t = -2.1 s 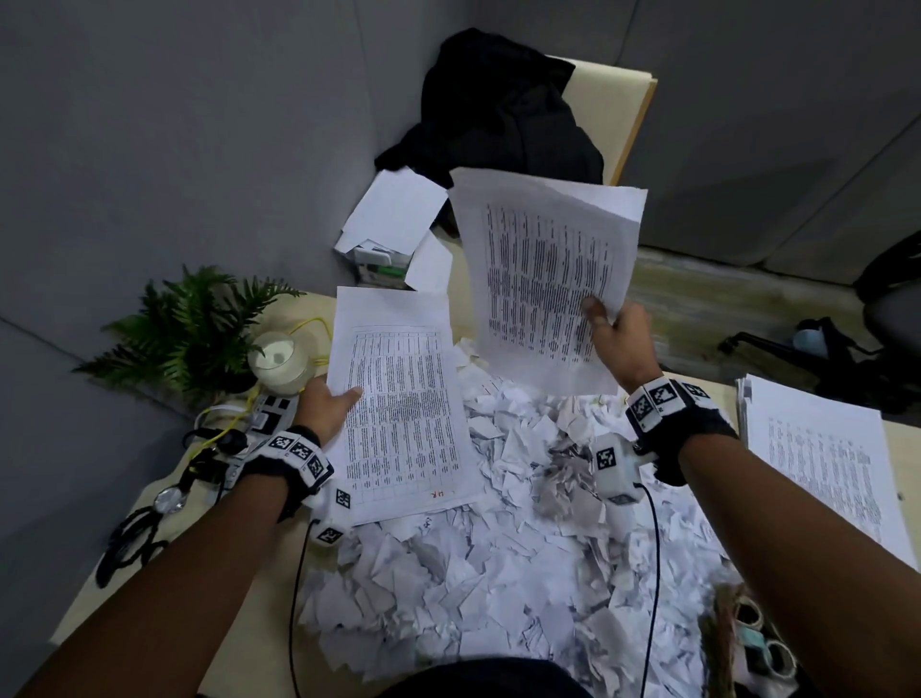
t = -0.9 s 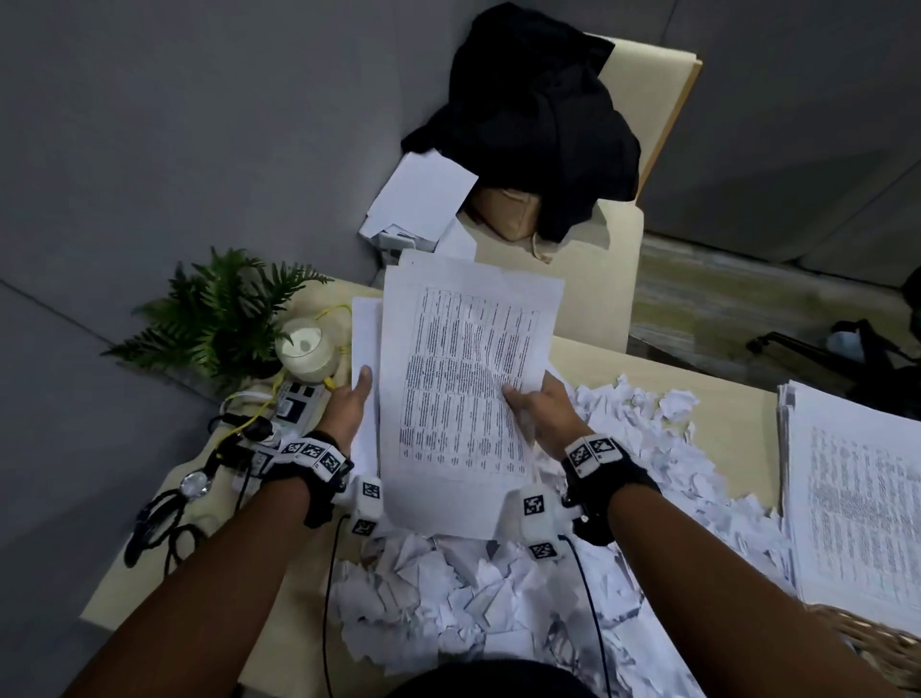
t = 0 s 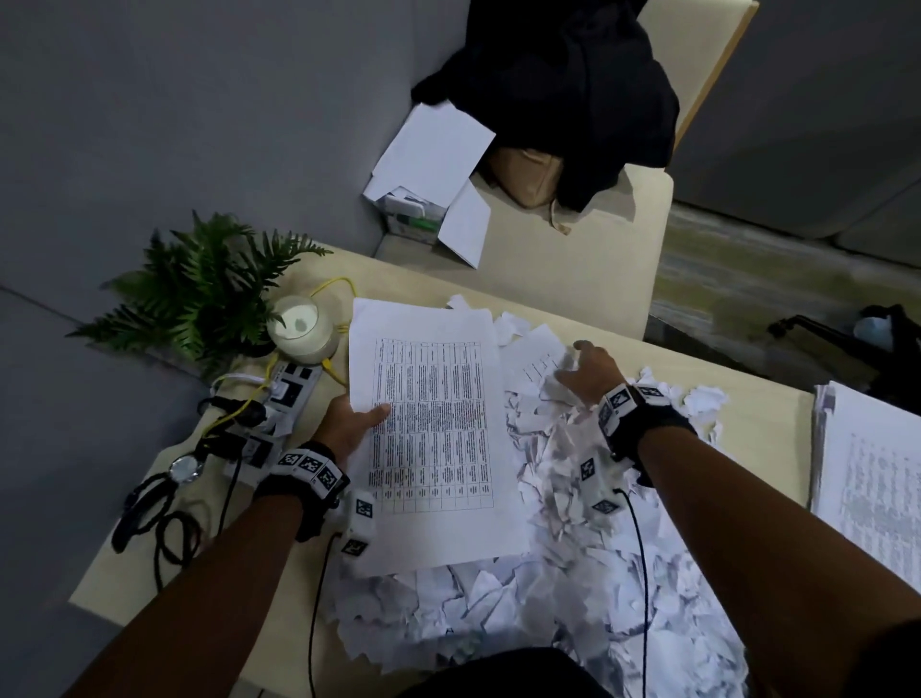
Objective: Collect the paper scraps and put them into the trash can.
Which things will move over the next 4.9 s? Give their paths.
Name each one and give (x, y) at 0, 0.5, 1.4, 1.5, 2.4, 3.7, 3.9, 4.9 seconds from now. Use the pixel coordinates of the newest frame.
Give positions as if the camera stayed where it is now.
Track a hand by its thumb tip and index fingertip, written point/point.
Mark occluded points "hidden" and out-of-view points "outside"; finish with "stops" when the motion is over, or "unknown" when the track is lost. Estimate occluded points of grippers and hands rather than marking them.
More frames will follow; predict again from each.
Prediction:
sheaf of printed sheets: (432, 432) (436, 431) (416, 424) (418, 422) (412, 407) (500, 337) (524, 371) (561, 307)
curled printed sheet: (535, 360) (533, 353) (545, 352) (546, 349) (515, 281) hidden hidden hidden
left hand: (389, 408)/(383, 396) (394, 403)/(388, 393) (372, 399)/(365, 388) (371, 396)/(366, 386) (373, 380)/(367, 362) (460, 351)/(437, 307) (489, 393)/(472, 364) (517, 356)/(504, 341)
right hand: (561, 372)/(578, 349) (557, 361)/(564, 353) (577, 352)/(587, 342) (582, 345)/(593, 333) (555, 232)/(570, 219) (568, 355)/(574, 319) (576, 398)/(588, 358) (606, 417)/(615, 387)

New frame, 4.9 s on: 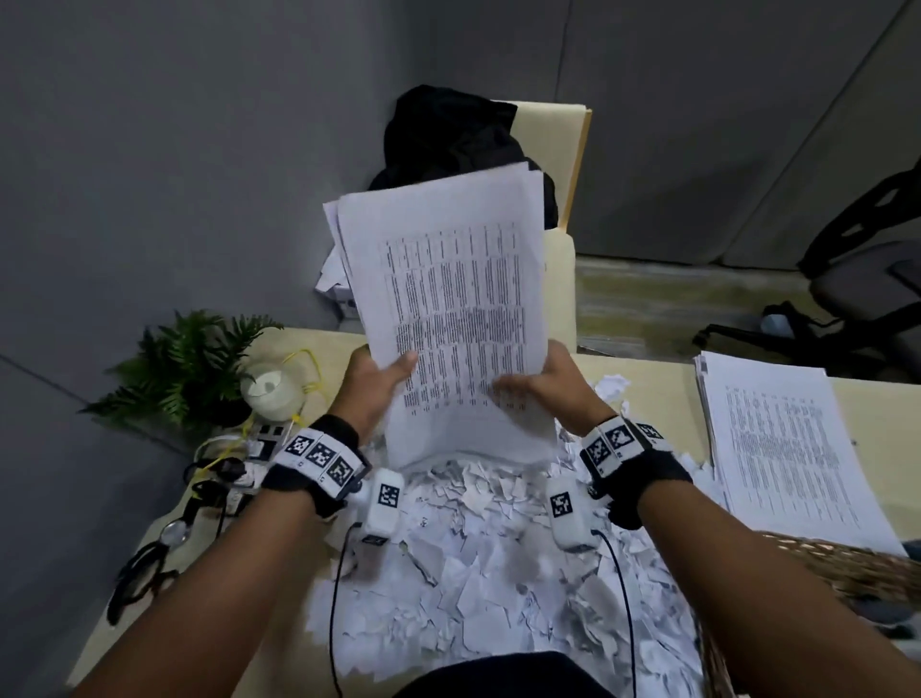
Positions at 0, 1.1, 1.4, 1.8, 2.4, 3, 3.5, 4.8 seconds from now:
sheaf of printed sheets: (453, 317) (747, 337) (794, 406) (778, 447) (790, 449) stops
heap of torn paper scraps: (497, 554) (497, 554) (497, 554) (497, 554) (497, 554) (497, 554) (491, 515) (490, 501)
left hand: (420, 348)/(414, 344) (704, 358)/(701, 353) (747, 420)/(746, 414) (720, 457)/(732, 452) (504, 373)/(514, 378) (464, 413)/(468, 417) (456, 423)/(459, 427) (458, 417)/(464, 408)
right hand: (495, 381)/(501, 362) (805, 351)/(837, 319) (861, 408)/(880, 383) (849, 453)/(868, 440) (645, 404)/(644, 386) (541, 430)/(531, 419) (513, 400)/(515, 387) (515, 403)/(517, 399)

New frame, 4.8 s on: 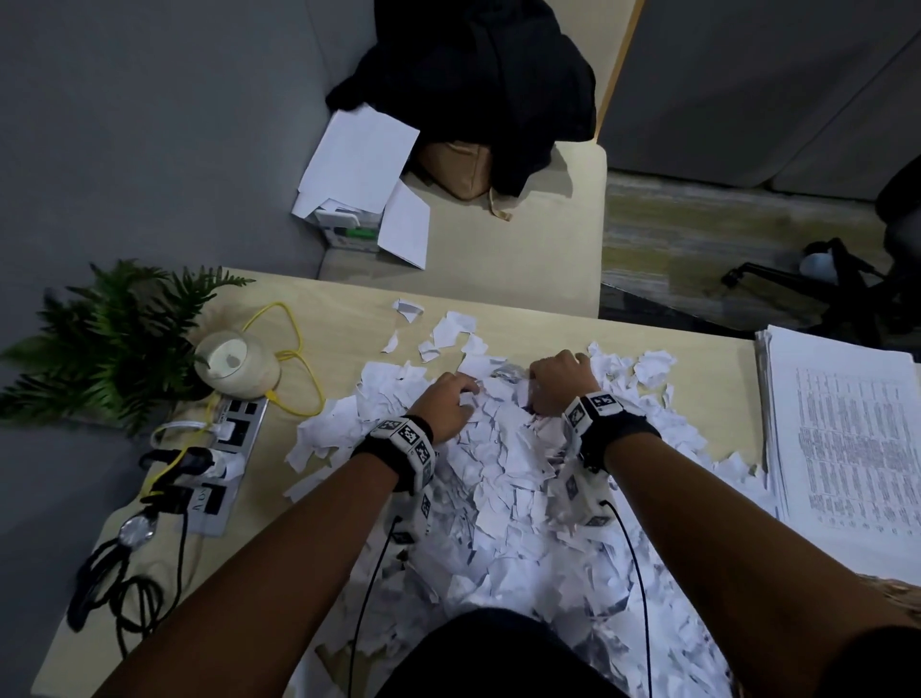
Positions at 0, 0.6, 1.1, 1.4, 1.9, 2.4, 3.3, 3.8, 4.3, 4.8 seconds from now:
bundle of white sheets with red marks: hidden (539, 415) (534, 422) (541, 415) (531, 450) (542, 435) (549, 420) (571, 406) (575, 398) (579, 414)
heap of torn paper scraps: (504, 504) (527, 577) stops
left hand: (469, 402)/(476, 389) (480, 455)/(505, 446) (474, 415)/(483, 399) (491, 426)/(484, 415) (505, 454)/(499, 453) (518, 453)/(511, 432) (546, 448)/(540, 419) (527, 413)/(509, 413) (526, 408)/(514, 409) (572, 432)/(539, 426)
right hand: (539, 388)/(540, 380) (566, 463)/(580, 459) (583, 477)/(568, 478) (592, 457)/(598, 467) (576, 448)/(573, 450) (591, 446)/(581, 442) (576, 412)/(599, 387) (629, 411)/(639, 365) (610, 395)/(614, 396) (581, 385)/(584, 382)

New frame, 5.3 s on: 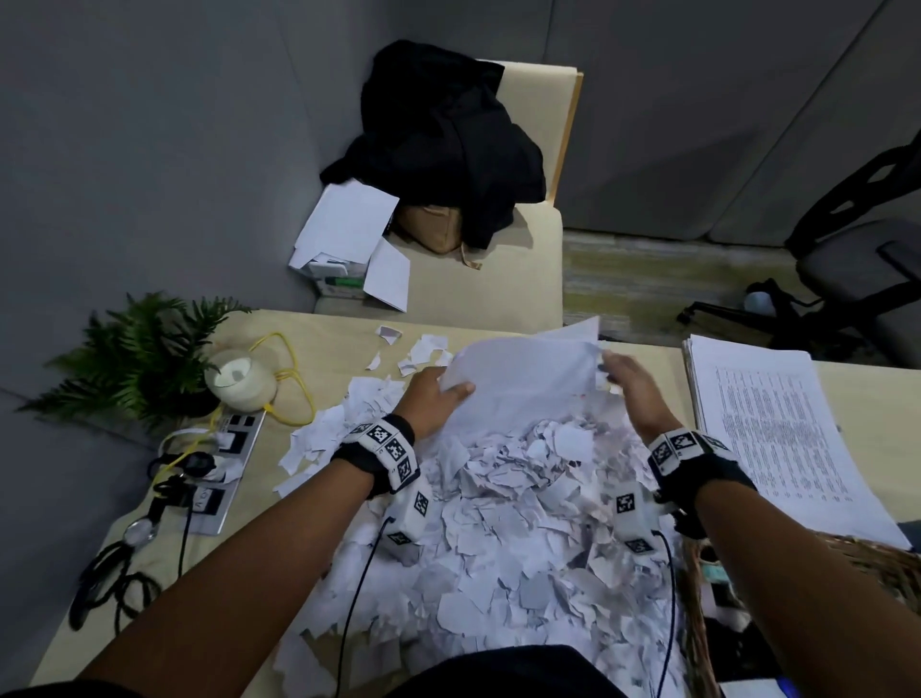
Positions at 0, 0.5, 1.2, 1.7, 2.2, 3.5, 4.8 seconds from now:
bundle of white sheets with red marks: (521, 383) (498, 380) (515, 383) (478, 351) (338, 375) (333, 326) (373, 360)
left hand: (472, 382)/(468, 378) (459, 383)/(447, 378) (473, 395)/(481, 395) (420, 346)/(425, 337) (268, 370)/(255, 347) (283, 362)/(262, 353) (324, 356)/(318, 356)
right hand: (599, 349)/(591, 359) (577, 391)/(583, 389) (552, 371)/(562, 351) (522, 364)/(530, 348) (394, 383)/(426, 379) (525, 386)/(507, 373) (532, 409)/(531, 412)

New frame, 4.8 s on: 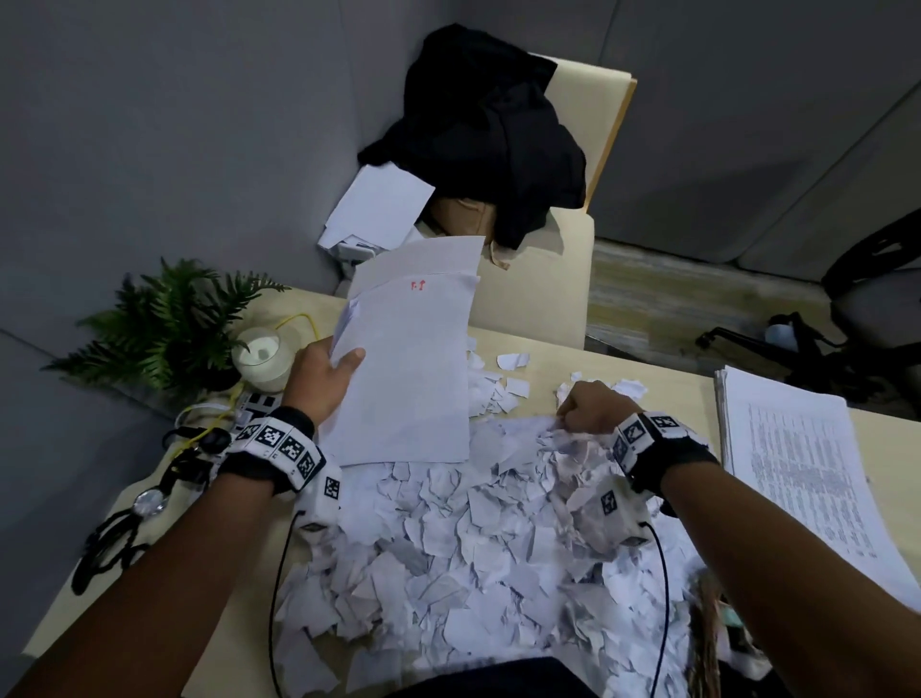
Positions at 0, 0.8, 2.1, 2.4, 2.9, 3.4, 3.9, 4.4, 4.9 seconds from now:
bundle of white sheets with red marks: (407, 357) (449, 335) (408, 294) (419, 328) (411, 346) (408, 337) (492, 282) (764, 398) (799, 478)
printed sheets with red heading: (525, 427) (564, 396) (445, 345) hidden hidden hidden hidden hidden hidden
left hand: (359, 348)/(351, 346) (396, 340)/(393, 337) (395, 348)/(382, 332) (388, 368)/(364, 333) (363, 332)/(348, 320) (374, 364)/(347, 375) (444, 311)/(439, 300) (718, 414)/(716, 383) (751, 501)/(749, 481)
right hand: (562, 426)/(560, 428) (603, 352)/(601, 357) (483, 280)/(524, 232) (464, 354)/(467, 318) (450, 346)/(456, 322) (446, 385)/(452, 359) (539, 327)/(545, 328) (812, 421)/(846, 405) (864, 508)/(885, 490)

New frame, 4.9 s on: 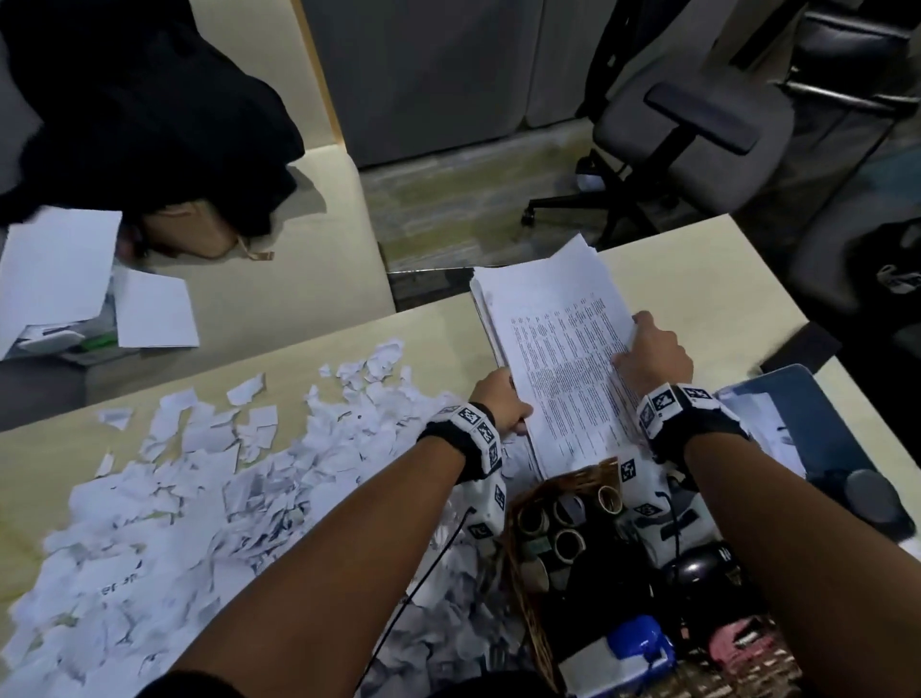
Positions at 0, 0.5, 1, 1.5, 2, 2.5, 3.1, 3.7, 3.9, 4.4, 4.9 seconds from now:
heap of torn paper scraps: (266, 525) (266, 525) (266, 525) (266, 525) (266, 525) (272, 536) (253, 539) stops
left hand: (528, 411)/(524, 388) (466, 397)/(469, 396) (245, 517)/(255, 511) outside/(336, 689) outside (358, 683)/(390, 639) (308, 673)/(329, 621) (301, 672)/(319, 626) (299, 680)/(317, 636) (300, 668)/(310, 642) (199, 574)/(230, 515)
right hand: (626, 357)/(638, 329) (539, 354)/(540, 331) (397, 476)/(398, 467) (415, 609)/(414, 605) outside/(522, 694) (461, 665)/(455, 603) (430, 637)/(488, 586) (385, 640)/(455, 576) (380, 639)/(431, 616) (368, 643)/(387, 576) (245, 655)/(270, 560)

